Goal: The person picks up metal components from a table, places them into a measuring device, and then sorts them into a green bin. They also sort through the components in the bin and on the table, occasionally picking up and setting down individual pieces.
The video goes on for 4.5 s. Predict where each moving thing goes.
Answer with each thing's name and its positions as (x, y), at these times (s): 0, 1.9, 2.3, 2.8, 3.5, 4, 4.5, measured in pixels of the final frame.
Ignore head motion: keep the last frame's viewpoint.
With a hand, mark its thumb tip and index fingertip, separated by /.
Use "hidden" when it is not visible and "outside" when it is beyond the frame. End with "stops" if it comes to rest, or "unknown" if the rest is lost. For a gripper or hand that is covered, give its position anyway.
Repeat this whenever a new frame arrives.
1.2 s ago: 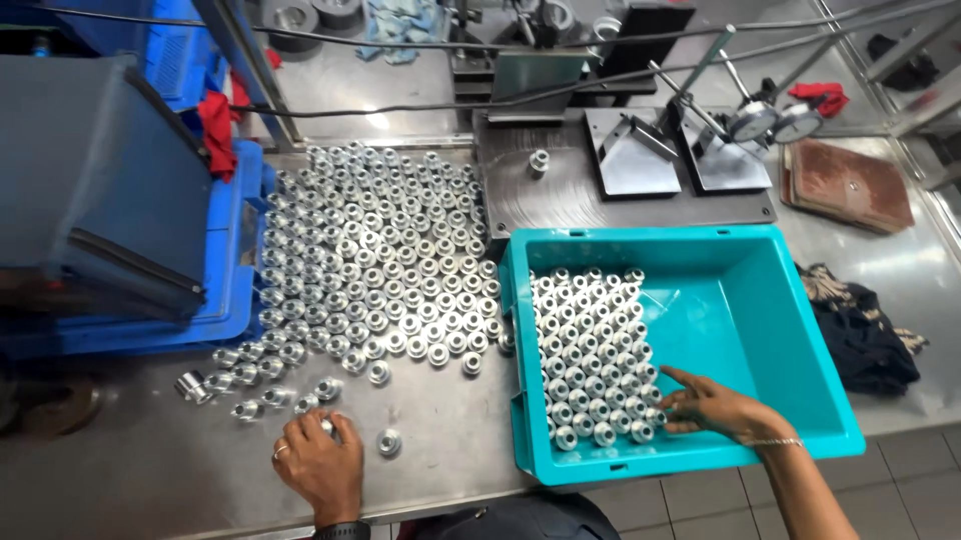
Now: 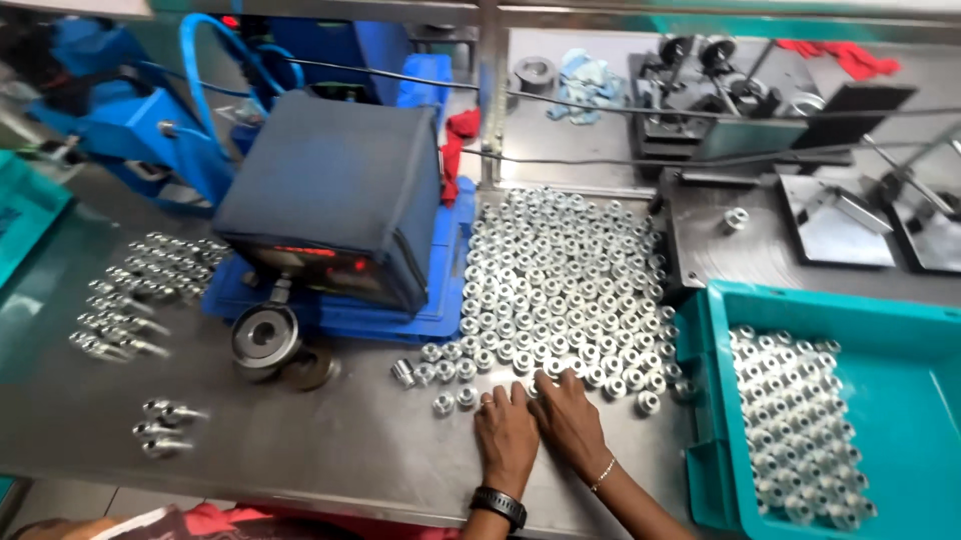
handful of silver metal bushings: (502, 396) (701, 478) (769, 465) (776, 458) (780, 446) (913, 418) (908, 386)
handful of silver metal bushings: (547, 387) (838, 348) (850, 356) (839, 369) (887, 473) hidden hidden
left hand: (531, 412)/(519, 389) (696, 478)/(692, 462) (766, 423)/(761, 422) (784, 433)/(781, 436) (799, 436)/(796, 441) (947, 419)/(915, 409) (930, 425)/(919, 370)
right hand: (533, 400)/(545, 367) (821, 357)/(821, 344) (835, 367)/(837, 353) (838, 373)/(829, 342) (886, 478)/(865, 439) (946, 438)/(920, 401) (914, 431)/(907, 396)

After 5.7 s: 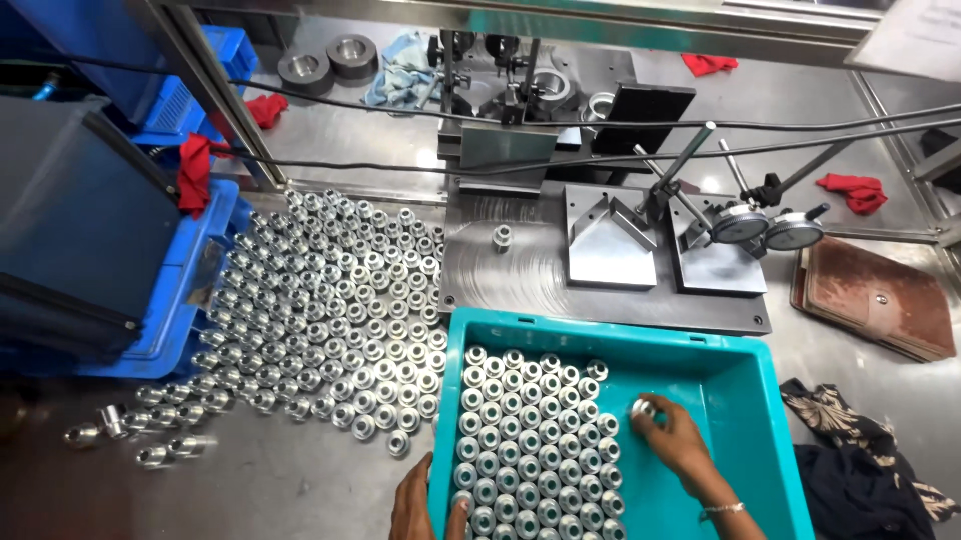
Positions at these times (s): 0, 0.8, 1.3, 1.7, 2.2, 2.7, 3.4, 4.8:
handful of silver metal bushings: (643, 409) (614, 376) (603, 381) hidden hidden hidden hidden hidden
handful of silver metal bushings: hidden hidden hidden hidden hidden hidden (156, 457) (238, 498)
handful of silver metal bushings: hidden hidden hidden hidden hidden hidden (86, 428) (171, 514)
left hand: (460, 499)/(426, 455) (424, 492)/(407, 460) (341, 494)/(331, 466) (377, 511)/(371, 483) (343, 514)/(333, 494) (271, 468)/(192, 418) (108, 429)/(64, 413) (87, 451)/(92, 446)
right hand: (628, 419)/(627, 405) (615, 363)/(602, 370) (582, 374)/(603, 377) (605, 368)/(597, 370) (639, 364)/(611, 368) (318, 521)/(338, 452) (301, 461)/(317, 425) outside/(222, 506)

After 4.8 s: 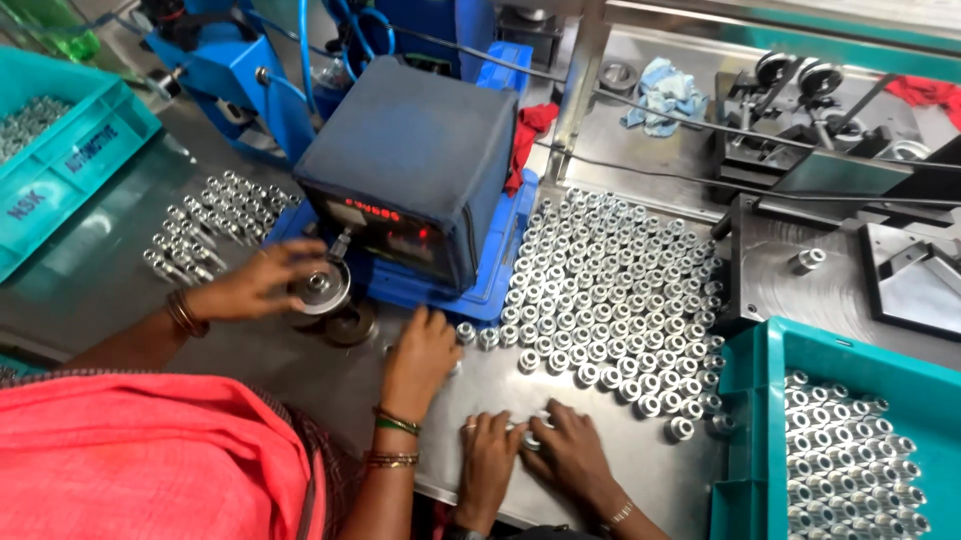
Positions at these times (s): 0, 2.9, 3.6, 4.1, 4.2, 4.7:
handful of silver metal bushings: (536, 430) (947, 509) hidden hidden hidden hidden
handful of silver metal bushings: (499, 426) (534, 458) hidden hidden hidden hidden
handful of silver metal bushings: hidden hidden hidden (434, 357) (450, 352) (462, 378)
left hand: (441, 358)/(443, 355) (542, 450)/(529, 440) (398, 329)/(396, 319) (365, 300)/(364, 302) (365, 301)/(364, 302) (394, 368)/(392, 362)
right hand: (516, 461)/(524, 434) (941, 489)/(930, 483) (819, 449)/(820, 423) (571, 502)/(559, 462) (570, 496)/(553, 467) (479, 418)/(476, 353)

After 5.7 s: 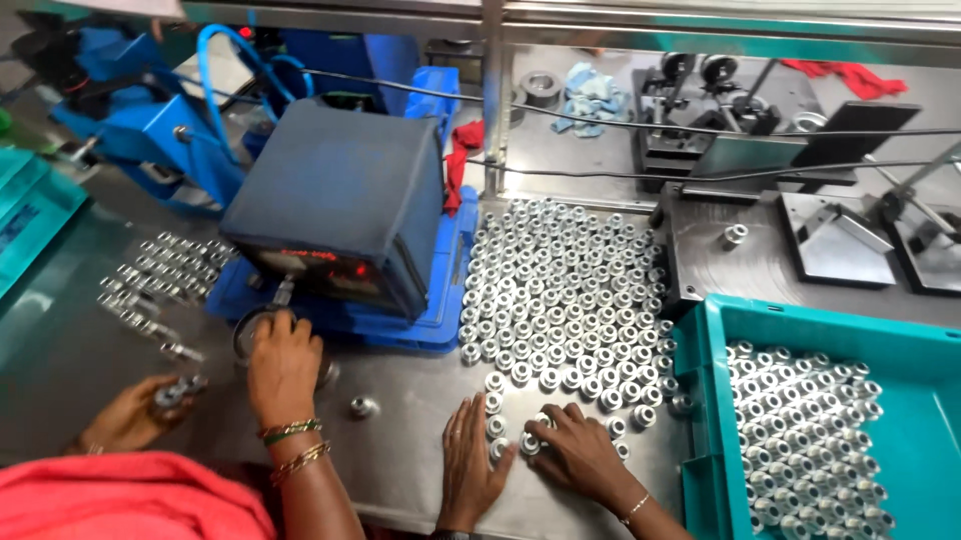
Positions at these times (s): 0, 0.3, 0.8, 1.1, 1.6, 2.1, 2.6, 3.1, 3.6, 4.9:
handful of silver metal bushings: (536, 434) (524, 439) (803, 521) (936, 469) (890, 482) (889, 492) hidden hidden hidden hidden
handful of silver metal bushings: (495, 426) (498, 418) (480, 411) (487, 428) (507, 431) (496, 431) (496, 433) (536, 442) hidden hidden
left hand: (315, 350)/(316, 349) (510, 443)/(487, 402) (483, 427)/(469, 405) (513, 434)/(467, 418) (529, 438)/(481, 424) (516, 436)/(471, 427) (513, 435)/(470, 426) (540, 459)/(506, 436) (309, 343)/(308, 344) (552, 452)/(555, 454)
right hand: (531, 460)/(527, 427) (510, 456)/(524, 432) (794, 488)/(761, 497) (911, 455)/(918, 461) (909, 454)/(885, 460) (904, 498)/(891, 463) (920, 389)/(874, 381) (905, 386)/(890, 366) (521, 472)/(528, 405) outside

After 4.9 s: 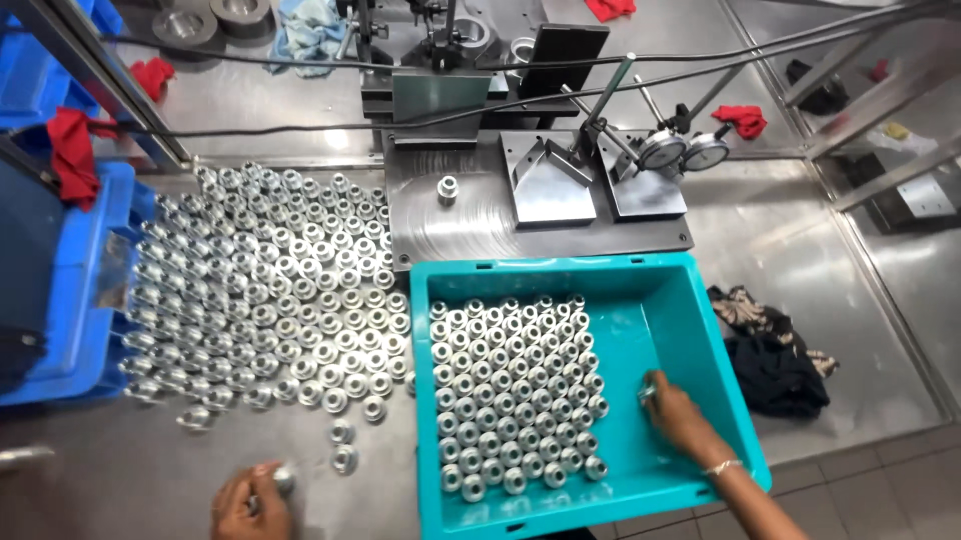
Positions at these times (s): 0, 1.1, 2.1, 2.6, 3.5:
silver metal bushing: (649, 395) (630, 456) hidden hidden hidden
handful of silver metal bushings: (342, 445) (342, 445) (342, 445) (317, 456) (317, 489)
silver metal bushing: hidden hidden outside (13, 439) (203, 454)
left hand: (263, 467)/(272, 466) (261, 468)/(271, 472) (166, 441)/(140, 430) outside (233, 443)/(189, 426)
right hand: (645, 397)/(650, 375) (631, 474)/(624, 451) outside/(313, 478) (283, 494)/(307, 428) (307, 453)/(314, 448)

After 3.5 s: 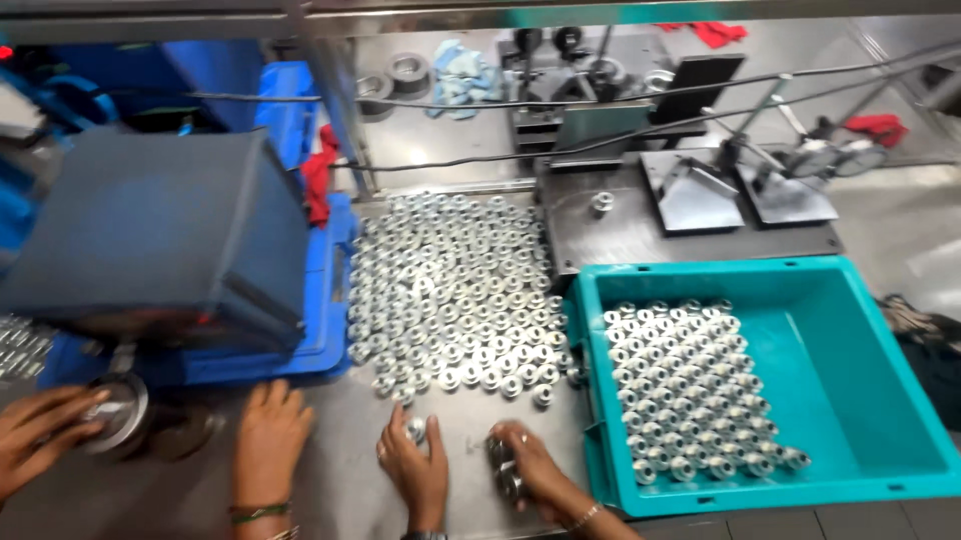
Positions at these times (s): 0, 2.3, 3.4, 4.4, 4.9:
handful of silver metal bushings: hidden hidden (527, 389) (497, 449) (723, 444)
handful of silver metal bushings: hidden hidden (364, 386) (401, 408) (449, 434)
left hand: (436, 421)/(402, 405) (442, 444)/(451, 444) (372, 367)/(370, 365) (424, 386)/(382, 382) (466, 418)/(454, 411)
right hand: (501, 433)/(501, 431) (762, 353)/(753, 368) (476, 444)/(517, 372) (484, 446)/(496, 444) (716, 407)/(693, 424)

